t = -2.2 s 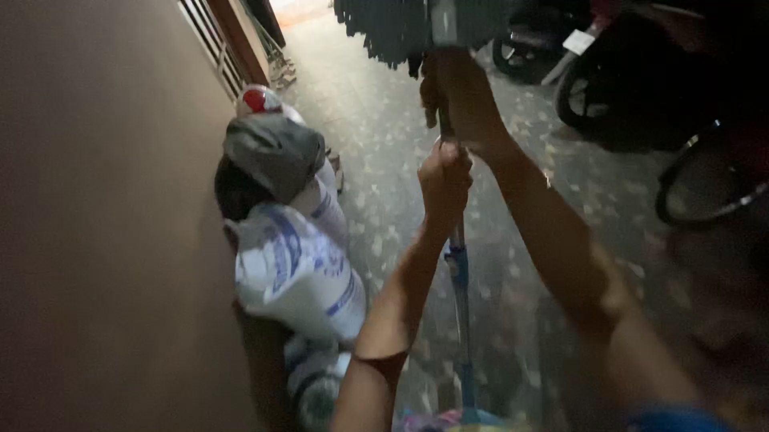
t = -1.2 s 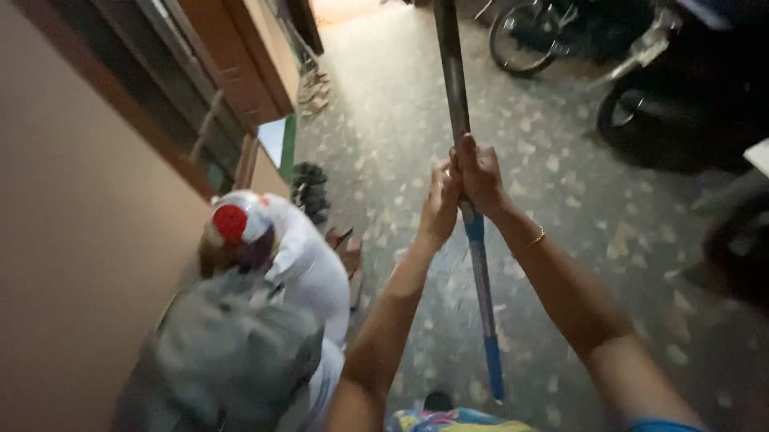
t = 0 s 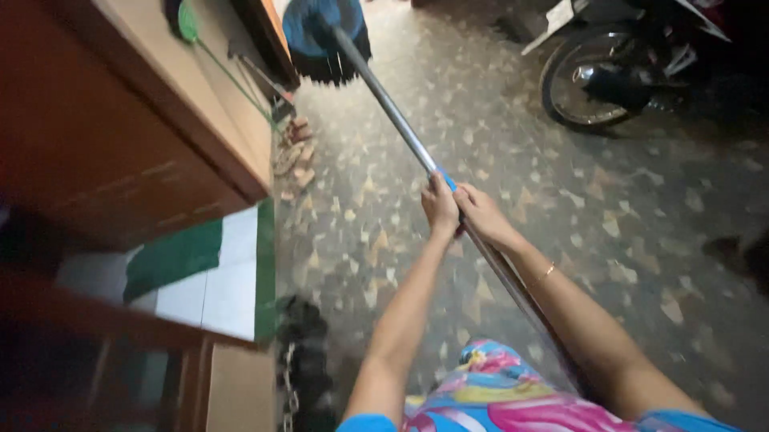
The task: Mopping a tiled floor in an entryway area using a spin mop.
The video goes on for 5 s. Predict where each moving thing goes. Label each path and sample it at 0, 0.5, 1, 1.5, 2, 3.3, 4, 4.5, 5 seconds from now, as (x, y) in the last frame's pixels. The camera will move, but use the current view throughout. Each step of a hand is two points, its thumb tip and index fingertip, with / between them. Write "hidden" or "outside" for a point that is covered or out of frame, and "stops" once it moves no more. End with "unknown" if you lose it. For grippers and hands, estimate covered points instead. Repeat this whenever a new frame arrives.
spin mop with blue and silver handle: (430, 166) (385, 86) (347, 39) (346, 22) (329, 12) (323, 19) outside outside outside
left hand: (434, 171)/(451, 186) (395, 91)/(401, 111) (357, 49)/(358, 62) (358, 26)/(360, 41) (335, 8)/(340, 19) (332, 22)/(335, 23) (304, 8)/(312, 15) outside outside
right hand: (455, 189)/(448, 191) (398, 90)/(395, 102) (357, 41)/(354, 53) (352, 23)/(350, 30) (336, 14)/(336, 19) (322, 10)/(324, 19) outside outside outside

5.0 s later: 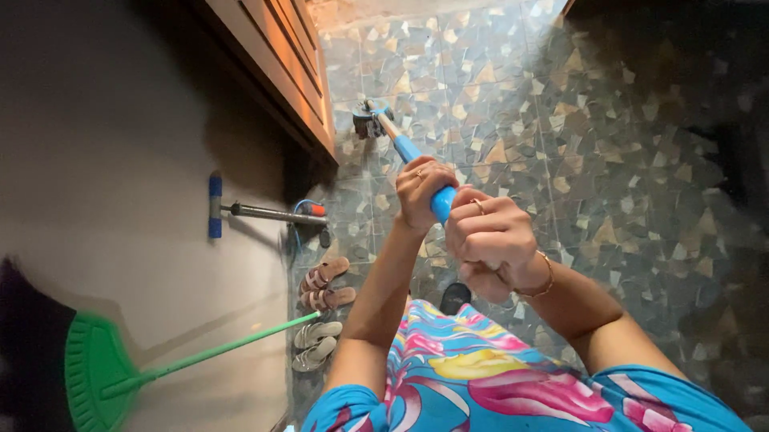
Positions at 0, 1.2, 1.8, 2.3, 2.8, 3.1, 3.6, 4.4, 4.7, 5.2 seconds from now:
spin mop with blue and silver handle: (406, 149) (356, 46) (411, 106) (404, 40) (460, 91) (480, 89) (480, 53) (542, 63) (547, 52) (655, 118)
left hand: (464, 182)/(451, 184) (378, 87)/(378, 87) (445, 151)/(438, 148) (430, 96)/(428, 86) (497, 144)/(488, 129) (518, 136)/(517, 134) (491, 103)/(493, 98) (539, 115)/(536, 115) (542, 95)/(548, 85) (667, 174)/(665, 169)
right hand: (460, 259)/(481, 260) (356, 104)/(367, 101) (424, 173)/(436, 166) (415, 95)/(422, 100) (477, 131)/(490, 141) (501, 146)/(514, 148) (483, 109)/(487, 113) (540, 123)/(544, 127) (554, 93)/(556, 103) (682, 187)/(687, 192)

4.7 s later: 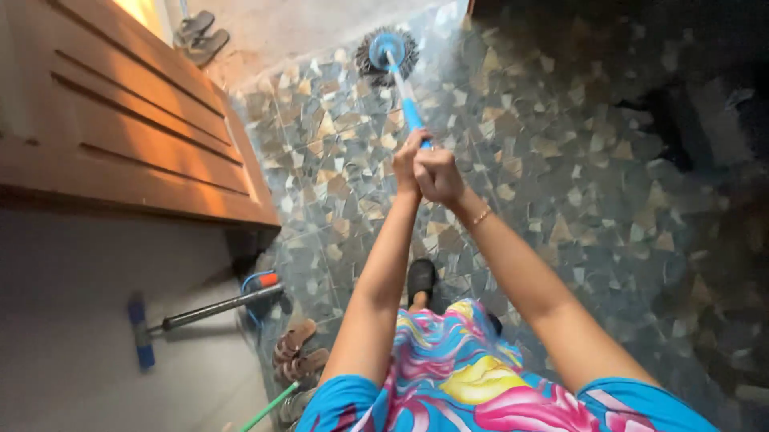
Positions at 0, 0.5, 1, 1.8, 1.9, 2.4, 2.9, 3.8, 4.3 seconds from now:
spin mop with blue and silver handle: (408, 106) (500, 200) (460, 57) (584, 153) (570, 126) (533, 63) (696, 166) (681, 95) outside
left hand: (426, 140)/(429, 128) (537, 243)/(534, 238) (483, 108)/(481, 97) (609, 204)/(597, 200) (590, 178)/(582, 177) (544, 117)/(546, 105) (709, 223)/(696, 212) (678, 162)/(671, 151) outside
right hand: (418, 159)/(424, 167) (528, 294)/(537, 295) (471, 125)/(484, 128) (636, 261)/(645, 256) (618, 226)/(623, 222) (549, 131)/(557, 139) outside (703, 169)/(700, 179) outside

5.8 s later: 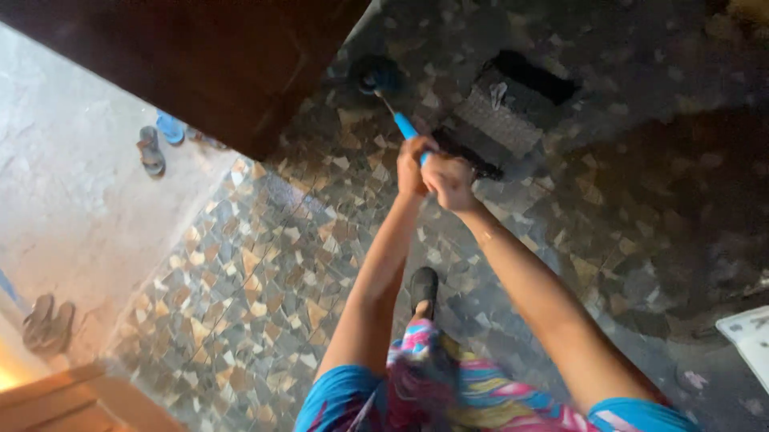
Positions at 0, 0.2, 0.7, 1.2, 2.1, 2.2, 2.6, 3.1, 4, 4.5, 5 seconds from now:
spin mop with blue and silver handle: (400, 120) (392, 90) (426, 91) (447, 6) (505, 26) (507, 16) outside (625, 35) (709, 226) (674, 246) (720, 89)
left hand: (435, 153)/(439, 153) (427, 130)/(424, 115) (452, 139)/(455, 129) (462, 51)/(457, 25) (506, 88)/(512, 78) (509, 76)/(511, 64) (567, 52)/(567, 21) (603, 106)/(608, 66) (691, 291)/(686, 278) (647, 292)/(648, 280) (692, 138)/(699, 128)
right hand: (429, 168)/(436, 184) (415, 144)/(419, 153) (426, 147)/(436, 156) (449, 30)/(449, 36) (504, 92)/(505, 102) (503, 79)/(505, 87) (571, 28)/(576, 45) (578, 66)/(578, 81) (703, 301)/(689, 309) (659, 338)/(663, 348) (693, 144)/(696, 156)

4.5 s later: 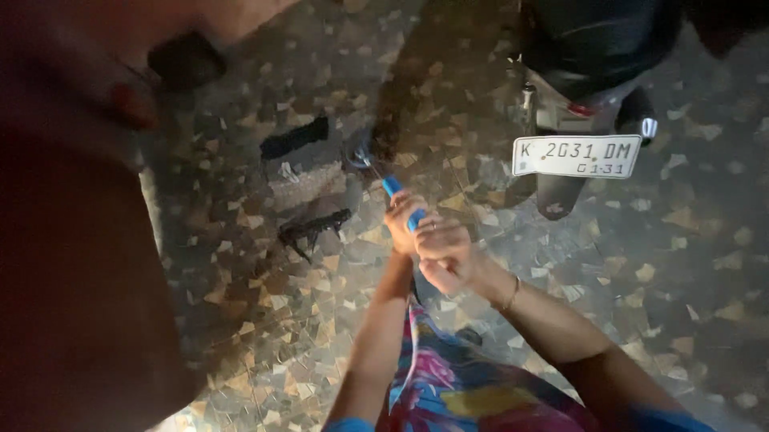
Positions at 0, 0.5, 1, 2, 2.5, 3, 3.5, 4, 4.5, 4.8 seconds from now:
spin mop with blue and silver handle: (392, 187) (342, 63) (376, 100) (414, 52) (471, 161) (484, 92) (468, 9) (505, 136) (457, 250) (409, 186)
left hand: (432, 213)/(424, 206) (374, 90)/(370, 82) (393, 143)/(389, 119) (424, 103)/(427, 82) (490, 206)/(487, 196) (505, 143)/(503, 134) (470, 59)/(473, 34) (500, 180)/(499, 159) (489, 309)/(477, 281) (452, 226)/(442, 218)
right hand: (428, 258)/(437, 260) (360, 106)/(371, 109) (371, 152)/(383, 161) (407, 102)/(423, 113) (447, 237)/(463, 252) (496, 157)/(508, 166) (444, 65)/(453, 74) (463, 188)/(477, 202) (479, 373)/(498, 380) (439, 262)/(447, 263)

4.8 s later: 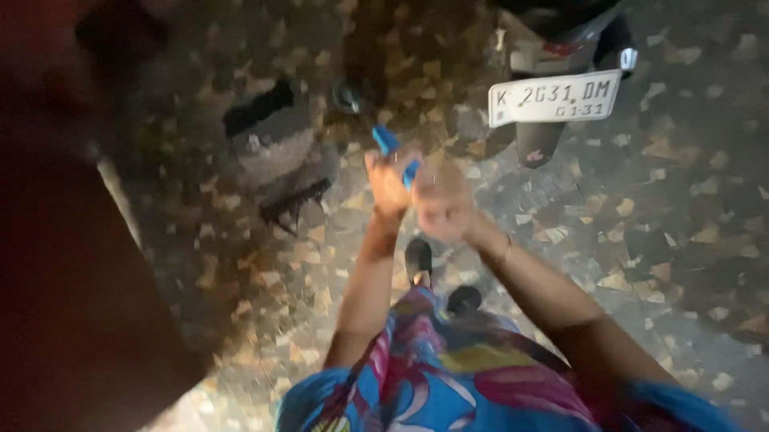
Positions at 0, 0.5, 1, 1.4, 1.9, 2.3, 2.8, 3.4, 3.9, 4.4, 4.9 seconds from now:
spin mop with blue and silver handle: (382, 137) (430, 144) (602, 243) (511, 290) (441, 191) (541, 241) (532, 243) (650, 312) (592, 316) (406, 248) (581, 263)
left hand: (432, 174)/(421, 167) (472, 168)/(460, 165) (614, 275)/(600, 263) (545, 314)/(534, 304) (460, 200)/(461, 193) (559, 234)/(551, 224) (550, 213)/(542, 207) (677, 256)/(663, 251) (608, 251)/(598, 257) (435, 221)/(416, 222) (588, 230)/(578, 231)
right hand: (421, 212)/(428, 213) (470, 212)/(484, 215) (637, 345)/(670, 356) (603, 429)/(610, 424) (488, 254)/(483, 260) (643, 295)/(642, 293) (661, 264)/(661, 269) outside outside (488, 248)/(493, 249) (712, 280)/(705, 277)

